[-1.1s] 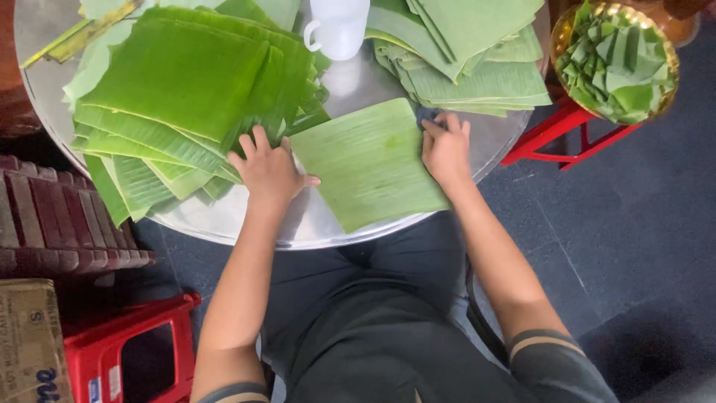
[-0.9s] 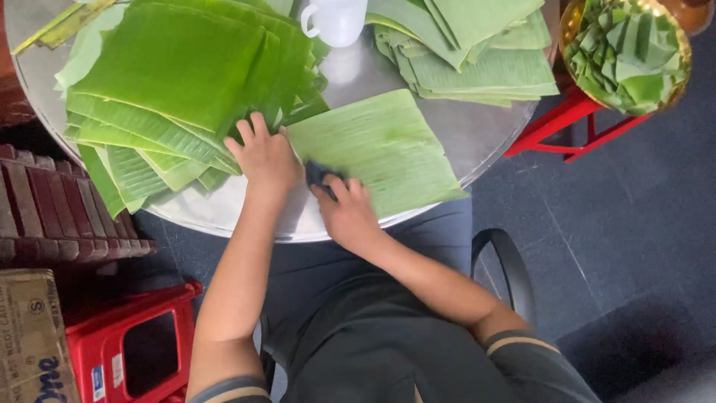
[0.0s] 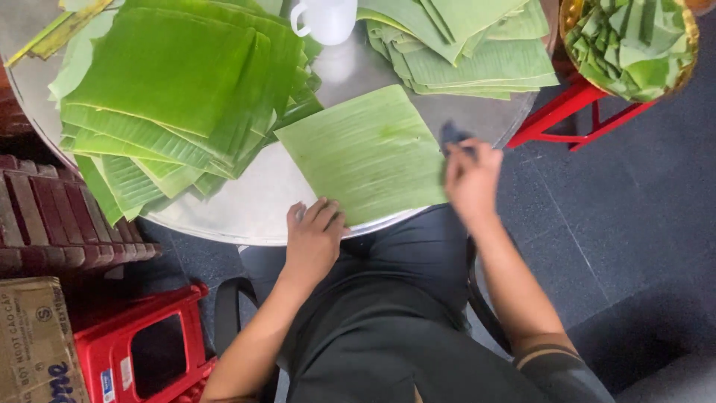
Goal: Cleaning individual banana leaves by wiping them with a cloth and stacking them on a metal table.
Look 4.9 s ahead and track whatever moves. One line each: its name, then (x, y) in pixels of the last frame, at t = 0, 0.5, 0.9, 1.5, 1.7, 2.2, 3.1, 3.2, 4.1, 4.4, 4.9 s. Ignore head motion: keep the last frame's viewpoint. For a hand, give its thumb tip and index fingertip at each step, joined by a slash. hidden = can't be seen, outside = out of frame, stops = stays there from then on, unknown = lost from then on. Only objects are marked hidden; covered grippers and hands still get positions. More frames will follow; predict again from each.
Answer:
dark blue cloth: (455, 139) (530, 148) (286, 143) (305, 166) (393, 98) (455, 115) (477, 125) (477, 125) (488, 120) (254, 148) (335, 198)
square banana leaf piece: (364, 154) (381, 130) (360, 142) (363, 143) (349, 147) (336, 126) (183, 55) stops
square banana leaf piece: (481, 11) (481, 11) (481, 11) (481, 11) (481, 11) (481, 11) outside outside (366, 146) (372, 144) (355, 143)
left hand: (348, 227)/(344, 218) (285, 119)/(284, 120) (284, 156)/(279, 151) (289, 157)/(279, 151) (285, 154)/(279, 150) (244, 141)/(248, 143) (454, 42)/(460, 42) (446, 43)/(448, 47) (271, 175)/(275, 171) (269, 174)/(271, 167) (285, 175)/(269, 161)
right hand: (451, 158)/(446, 150) (536, 141)/(539, 128) (302, 163)/(294, 156) (327, 183)/(318, 173) (383, 137)/(380, 123) (451, 129)/(449, 118) (470, 138)/(470, 124) (472, 138)/(472, 125) (492, 119)/(496, 110) (279, 159)/(270, 149) (344, 216)/(335, 211)

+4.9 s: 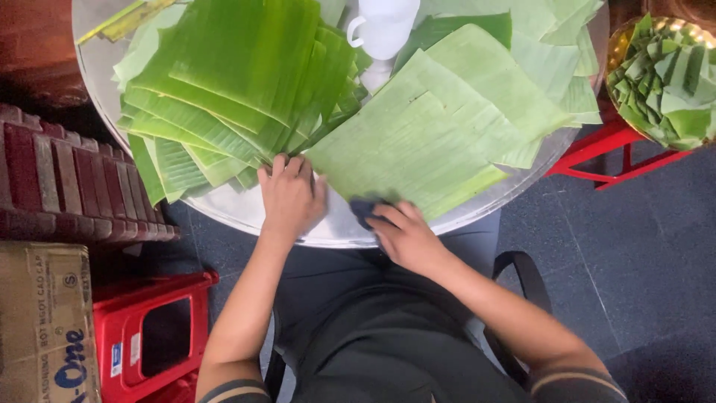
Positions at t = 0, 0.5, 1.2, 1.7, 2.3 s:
dark blue cloth: (368, 209) (317, 142) (400, 134) (400, 159) (403, 180)
square banana leaf piece: (397, 159) (413, 192) (389, 192) (398, 178) (395, 176)
left hand: (323, 180)/(309, 165) (336, 207)/(312, 169) (341, 206)/(310, 166) (335, 199)/(305, 161) (361, 245)/(334, 198)
right hand: (375, 228)/(367, 222) (319, 169)/(318, 156) (397, 155)/(393, 147) (399, 180)/(397, 173) (403, 208)/(398, 196)

